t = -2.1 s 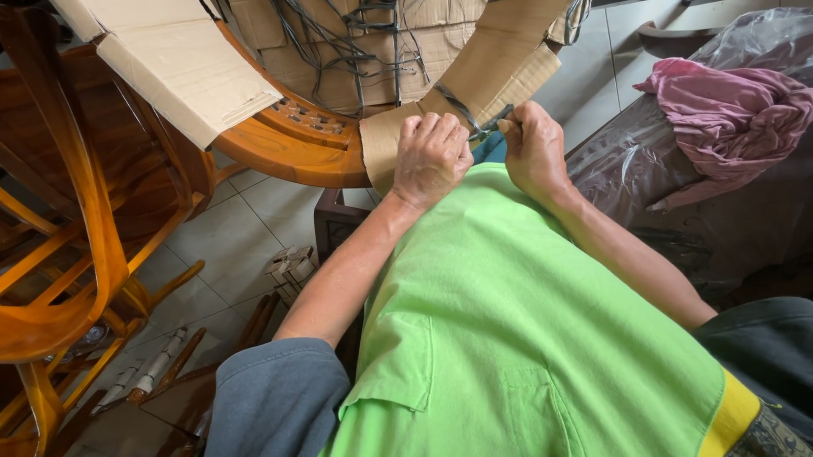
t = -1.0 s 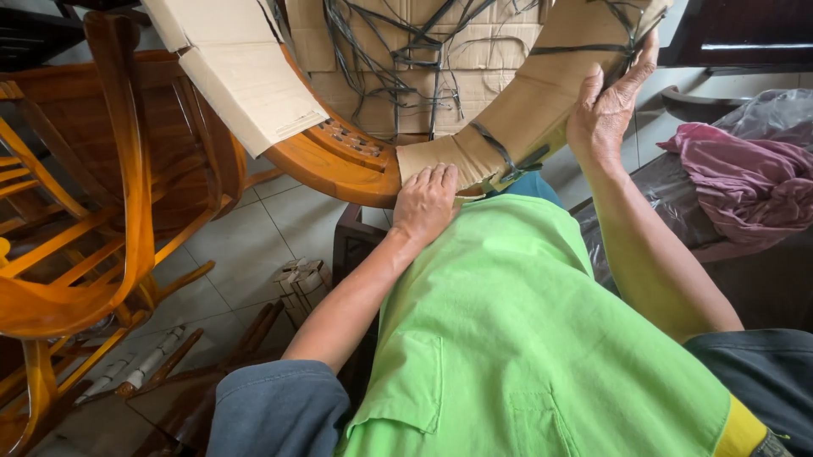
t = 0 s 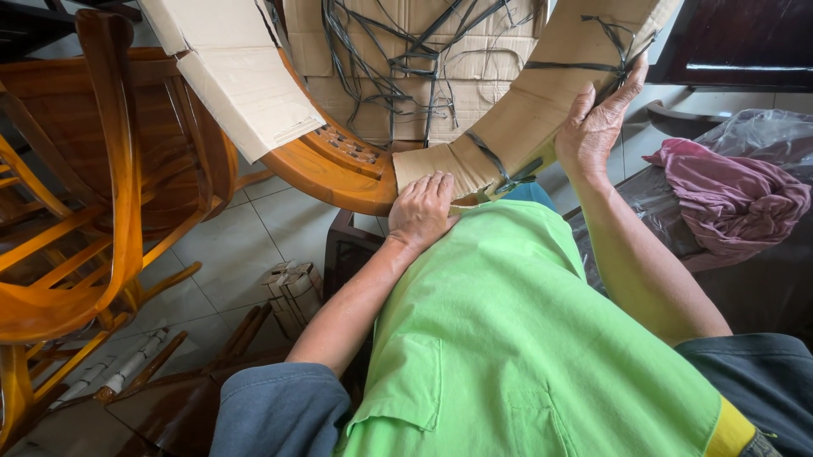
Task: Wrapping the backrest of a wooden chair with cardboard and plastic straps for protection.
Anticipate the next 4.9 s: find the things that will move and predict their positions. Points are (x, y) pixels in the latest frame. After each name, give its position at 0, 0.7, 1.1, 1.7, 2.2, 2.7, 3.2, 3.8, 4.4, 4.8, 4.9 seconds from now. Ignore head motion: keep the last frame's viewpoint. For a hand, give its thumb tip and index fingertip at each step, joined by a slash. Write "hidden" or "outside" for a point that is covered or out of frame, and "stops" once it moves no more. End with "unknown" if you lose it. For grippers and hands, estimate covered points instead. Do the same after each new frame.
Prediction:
wooden chair partly wrapped in cardboard: (404, 102) (407, 104) (404, 101) (433, 81) (446, 75) (450, 75) (463, 56) (468, 54) (465, 38) (451, 39) (452, 29)
left hand: (458, 217)/(449, 176) (456, 215)/(448, 176) (458, 217)/(449, 176) (468, 201)/(455, 177) (466, 201)/(451, 180) (462, 203)/(449, 184) (456, 209)/(429, 188) (444, 212)/(421, 198) (621, 29)/(616, 79) outside/(629, 51) outside/(635, 48)
right hand: (594, 89)/(648, 57) (588, 93)/(649, 55) (584, 91)/(647, 55) (611, 50)/outside outside outside outside outside outside outside outside

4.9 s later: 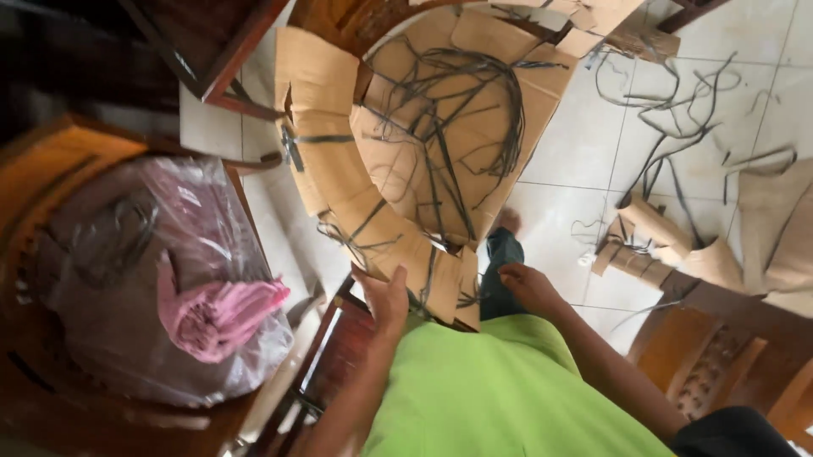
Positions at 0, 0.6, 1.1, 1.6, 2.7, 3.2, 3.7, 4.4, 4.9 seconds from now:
wooden chair partly wrapped in cardboard: (426, 140) (443, 133) (442, 114) (453, 102) (451, 115) (455, 132) (453, 100) stops
folded cardboard sheet: (591, 13) (591, 13) (591, 13) (591, 13) outside outside outside outside outside
left hand: (402, 264)/(356, 257) (420, 283)/(393, 292) (456, 301)/(432, 314) (440, 303)/(418, 323) (657, 208)/(641, 223) (653, 140)/(631, 157) outside outside/(603, 12) outside
right hand: (501, 274)/(499, 268) (615, 202)/(606, 196) (679, 15)/outside outside outside (619, 2)/(584, 2) outside outside outside

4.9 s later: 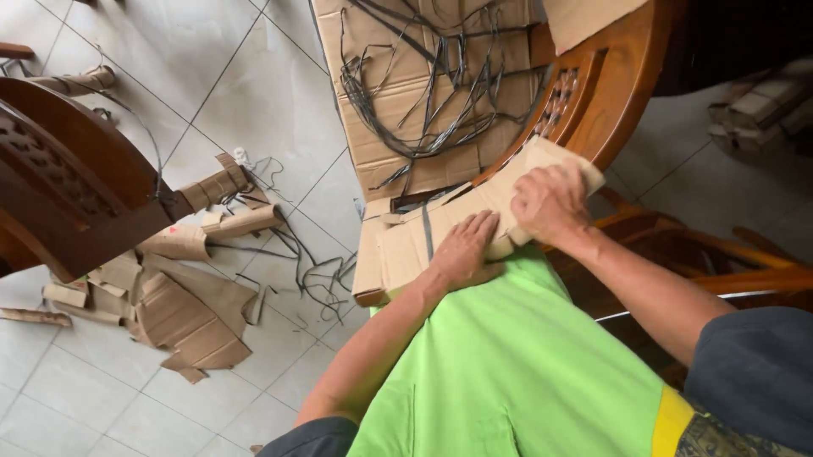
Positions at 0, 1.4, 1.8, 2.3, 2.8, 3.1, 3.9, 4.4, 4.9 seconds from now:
black plastic strap: hidden (459, 107) (464, 183) (470, 215) (407, 208) (432, 198) (412, 212) (407, 227) (439, 168)
left hand: (503, 275)/(496, 218) (519, 251)/(496, 210) (468, 183)/(481, 173) (353, 187)/(372, 178) (419, 209)/(439, 211) (440, 224)/(457, 233) (400, 229)/(394, 203) (365, 216)/(367, 203) (343, 211)/(352, 209)
right hand: (516, 202)/(519, 197) (494, 111)/(491, 121) (509, 235)/(495, 219) (565, 190)/(551, 180) (418, 213)/(403, 212) (428, 191)/(420, 195) (420, 215)/(418, 218) (432, 192)/(420, 195) (559, 100)/(539, 102)

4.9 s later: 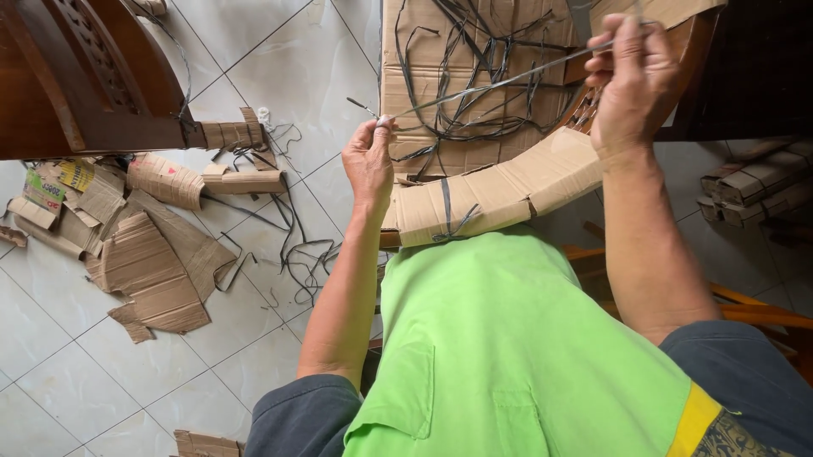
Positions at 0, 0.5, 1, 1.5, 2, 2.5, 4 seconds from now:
black plastic strap: (495, 84) (522, 79) (410, 147) (459, 169) (523, 127) (522, 154) (539, 150)
left hand: (387, 119)/(395, 121) (350, 123)/(361, 124) (380, 120)/(392, 127) (461, 172)/(461, 179) (459, 153)/(458, 159) (491, 128)/(487, 132) (543, 155)/(534, 161)
right hand: (629, 21)/(607, 27) (749, 15)/(727, 15) (566, 78)/(579, 44) (467, 160)/(475, 167) (604, 124)/(604, 138) (607, 176)/(599, 183) (583, 221)/(584, 234)

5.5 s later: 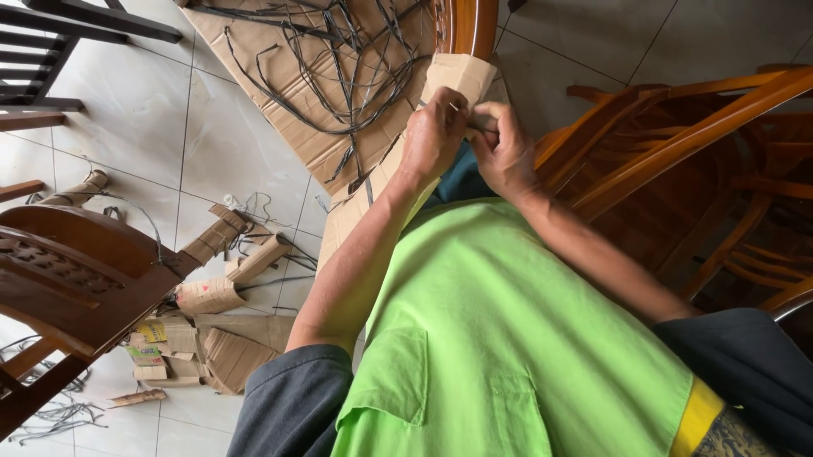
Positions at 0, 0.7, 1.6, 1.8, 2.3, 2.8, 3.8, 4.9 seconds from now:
black plastic strap: (460, 112) (453, 115) (462, 130) (473, 132) (458, 125) (458, 110) (459, 105) (458, 116)
left hand: (465, 113)/(464, 99) (459, 132)/(448, 126) (447, 141)/(438, 138) (462, 132)/(467, 131) (468, 136)/(468, 128) (465, 127)/(462, 131) (454, 128)/(454, 94) (457, 122)/(460, 101)
right hand: (469, 128)/(476, 106) (462, 123)/(459, 124) (497, 132)/(497, 140) (513, 145)/(514, 156) (475, 117)/(476, 134) (469, 109)/(473, 122) (465, 120)/(476, 125) (468, 118)/(470, 129)

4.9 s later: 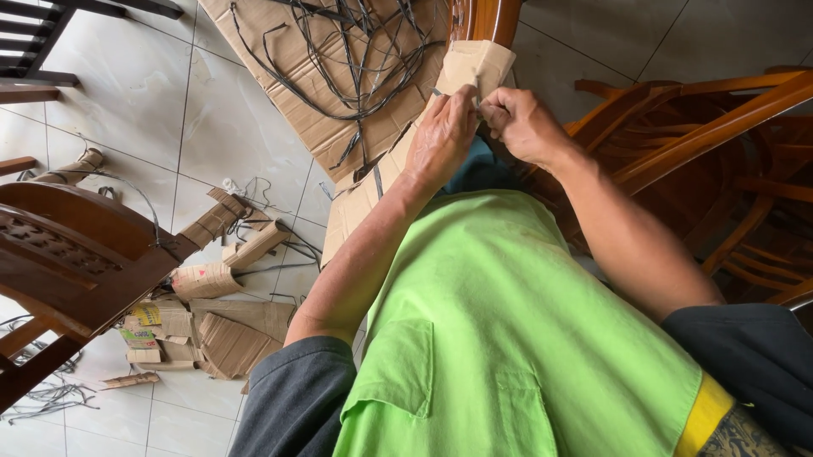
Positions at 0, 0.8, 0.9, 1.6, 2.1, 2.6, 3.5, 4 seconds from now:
folded cardboard sheet: (413, 146) (413, 146) (413, 146) (416, 155) (398, 161) (408, 156) (418, 156) (401, 176)
black plastic strap: (470, 107) (461, 110) (471, 112) (453, 107) stops
black plastic strap: hidden hidden hidden hidden hidden (394, 91) (263, 55) (385, 191)
left hand: (470, 113)/(474, 91) (466, 120)/(461, 125) (463, 121)/(457, 124) (419, 216)/(405, 182) (428, 207)/(412, 188) (433, 214)/(411, 180) (423, 204)/(412, 185) (396, 206)/(401, 174)
right hand: (480, 110)/(481, 120) (483, 102)/(487, 110) (490, 100)/(496, 107) (502, 128)/(491, 121) (417, 157)/(412, 150) (408, 94)/(407, 97) (302, 38)/(290, 41) (417, 196)/(413, 199)

